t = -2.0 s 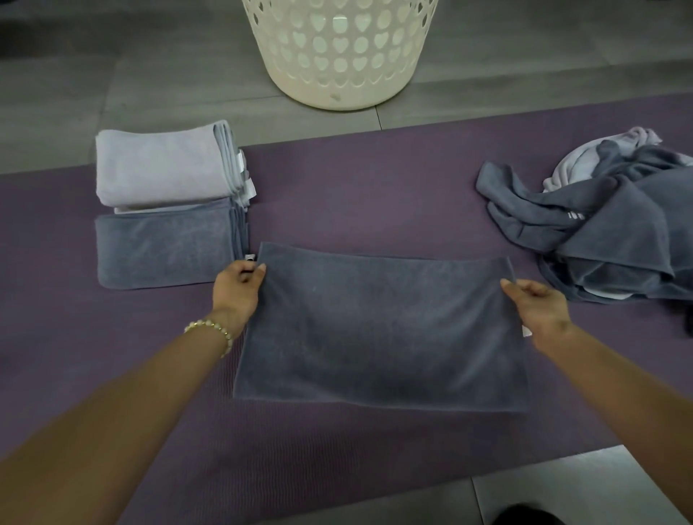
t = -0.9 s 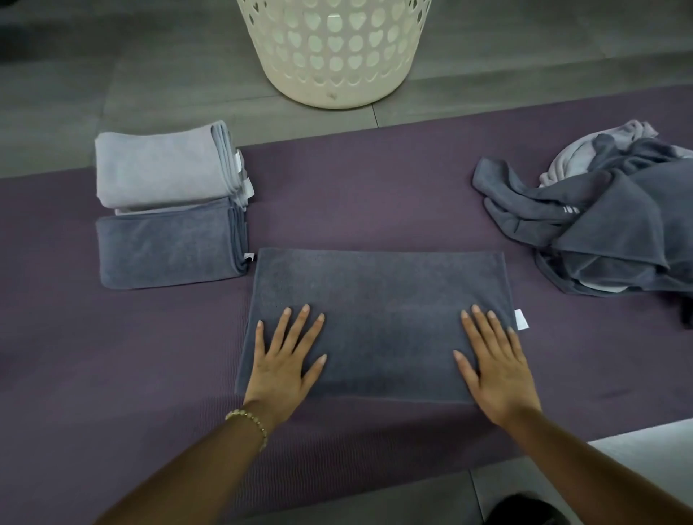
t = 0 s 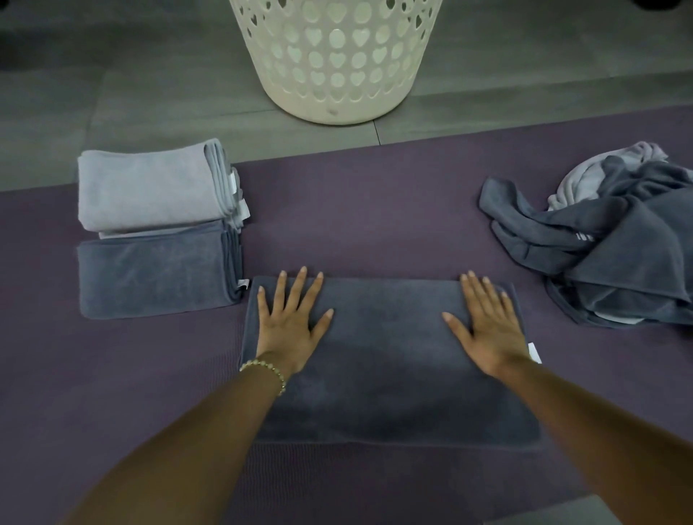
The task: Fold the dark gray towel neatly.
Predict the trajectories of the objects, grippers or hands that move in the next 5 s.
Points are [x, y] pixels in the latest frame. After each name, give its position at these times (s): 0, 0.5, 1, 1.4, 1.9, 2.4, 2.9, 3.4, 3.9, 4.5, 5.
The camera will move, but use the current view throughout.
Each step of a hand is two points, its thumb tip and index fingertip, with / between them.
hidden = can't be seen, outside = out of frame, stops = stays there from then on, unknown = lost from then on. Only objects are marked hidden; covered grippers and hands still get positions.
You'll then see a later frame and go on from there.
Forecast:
dark gray towel with white tag: [388, 359] [386, 358] [394, 361] [392, 361] [391, 362] [392, 361] [389, 366] [407, 361] [450, 366] [458, 361] [460, 362]
left hand: [328, 311]/[317, 271] [317, 396]/[315, 358] [262, 422]/[239, 377] [253, 411]/[257, 407] [261, 400]/[264, 386] [250, 412]/[228, 394] [254, 375]/[262, 381] [277, 332]/[315, 330] [411, 338]/[405, 294] [434, 335]/[424, 290] [443, 341]/[428, 294]
right hand: [449, 314]/[465, 273] [385, 387]/[390, 348] [418, 391]/[427, 352] [358, 399]/[357, 358] [338, 435]/[326, 390] [319, 430]/[309, 386] [270, 375]/[275, 350] [315, 338]/[306, 342] [484, 349]/[479, 334] [503, 324]/[512, 333] [512, 364]/[531, 377]

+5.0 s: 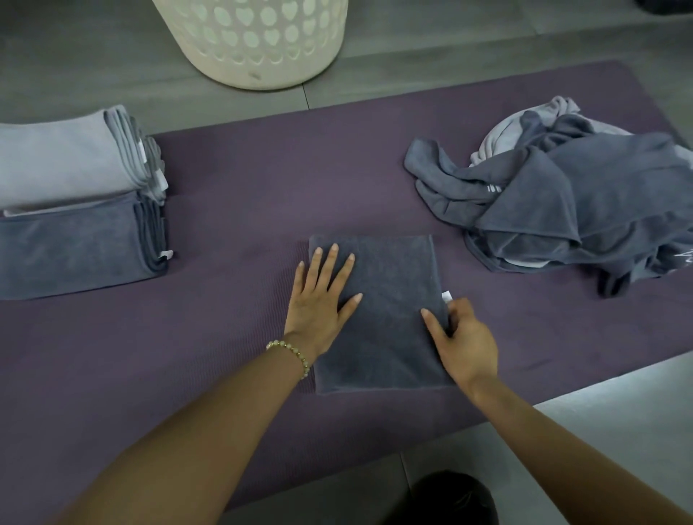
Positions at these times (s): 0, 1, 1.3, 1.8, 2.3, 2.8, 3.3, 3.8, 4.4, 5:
dark gray towel with white tag: [379, 312] [380, 309] [381, 311] [378, 306] [350, 241] [334, 310] [332, 331] [334, 318] stops
left hand: [358, 293]/[347, 251] [349, 267]/[329, 231] [340, 292]/[309, 285] [346, 282]/[341, 293] [312, 183]/[330, 211] [290, 287]/[282, 327] [299, 295]/[302, 292] [291, 271]/[283, 248] [321, 300]/[323, 269] [307, 308]/[291, 323]
right hand: [427, 311]/[445, 321] [398, 261]/[417, 228] [421, 295]/[435, 308] [409, 281]/[413, 297] [402, 209]/[387, 219] [378, 300]/[376, 312] [384, 314]/[385, 303] [376, 279]/[388, 288] [365, 317]/[373, 279] [366, 315]/[393, 314]

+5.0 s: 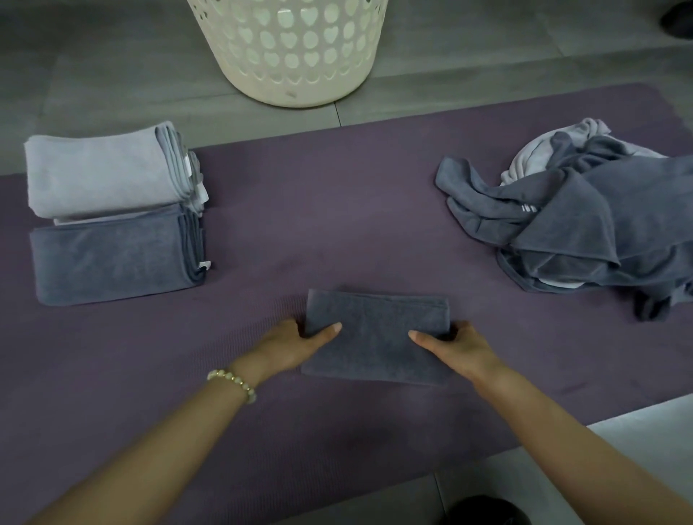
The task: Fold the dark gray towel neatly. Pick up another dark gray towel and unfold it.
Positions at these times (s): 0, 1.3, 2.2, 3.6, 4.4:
dark gray towel with white tag: [377, 336] [176, 233] [135, 242] [117, 224] [117, 224]
dark gray towel with CHARS logo: [585, 217] [585, 217] [585, 217] [673, 196] hidden
left hand: [345, 322]/[324, 337] [7, 221]/[32, 241] [167, 233]/[162, 184] [572, 83]/[542, 117] unknown
right hand: [402, 331]/[425, 331] [123, 212]/[148, 213] [290, 198]/[318, 153] [650, 145]/[675, 204] unknown

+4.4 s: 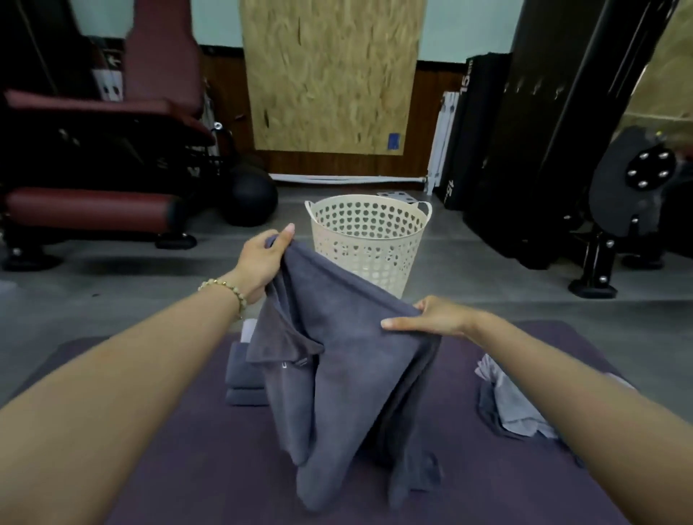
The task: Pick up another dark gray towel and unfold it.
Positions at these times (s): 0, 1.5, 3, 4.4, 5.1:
dark gray towel with CHARS logo: [346, 363] [340, 410] [328, 369] [366, 409] [401, 415]
left hand: [294, 224]/[284, 248] [232, 290]/[251, 306] [260, 282]/[268, 302] [379, 353]/[374, 342] [444, 388]/[441, 372]
right hand: [380, 320]/[394, 326] [395, 363]/[387, 372] [445, 290]/[443, 294] [460, 418]/[464, 422] [468, 459]/[473, 473]

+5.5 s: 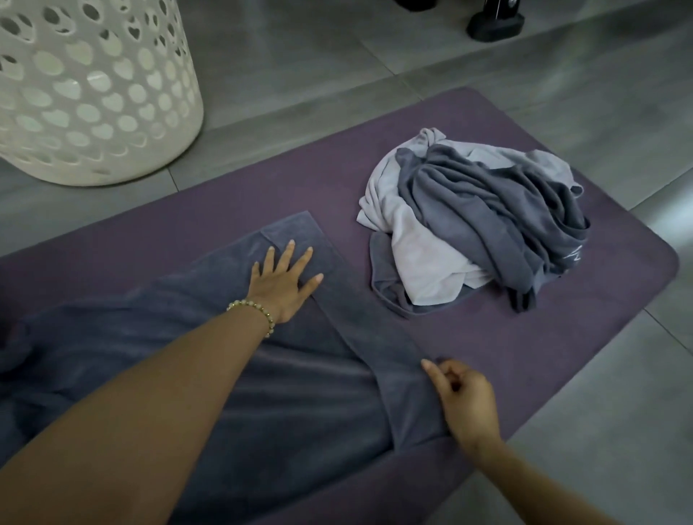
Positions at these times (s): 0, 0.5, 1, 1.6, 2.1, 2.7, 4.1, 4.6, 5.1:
dark gray towel with CHARS logo: [271, 384] [232, 396] [90, 459] outside outside hidden outside outside outside
left hand: [319, 275]/[310, 245] [255, 274]/[248, 242] outside outside unknown
right hand: [425, 361]/[438, 391] [404, 344]/[417, 329] outside/[18, 349] outside unknown

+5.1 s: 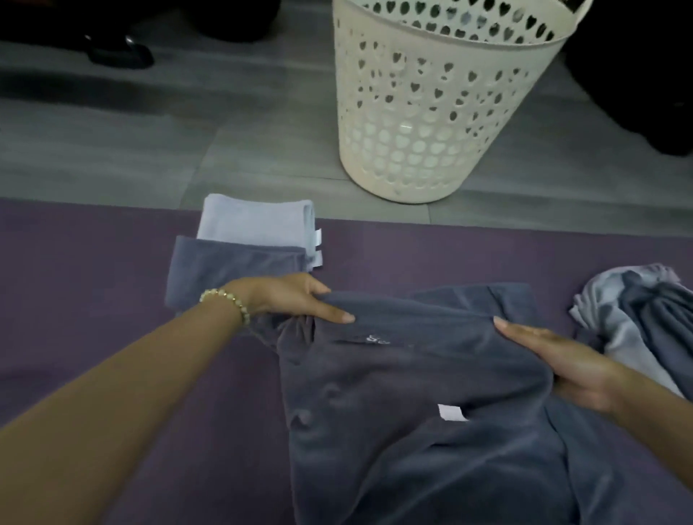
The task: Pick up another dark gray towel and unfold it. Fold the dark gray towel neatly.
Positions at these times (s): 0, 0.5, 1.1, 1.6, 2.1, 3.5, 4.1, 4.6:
dark gray towel with CHARS logo: [428, 411] [505, 405] [514, 406] [502, 396] [503, 406] hidden hidden hidden
left hand: [353, 323]/[347, 323] [502, 275]/[478, 276] [537, 301]/[526, 306] [521, 287]/[511, 289] [549, 288]/[534, 296] unknown
right hand: [490, 318]/[464, 334] [645, 424]/[605, 422] [615, 463]/[611, 471] [617, 485]/[634, 502] [621, 478]/[627, 511] unknown

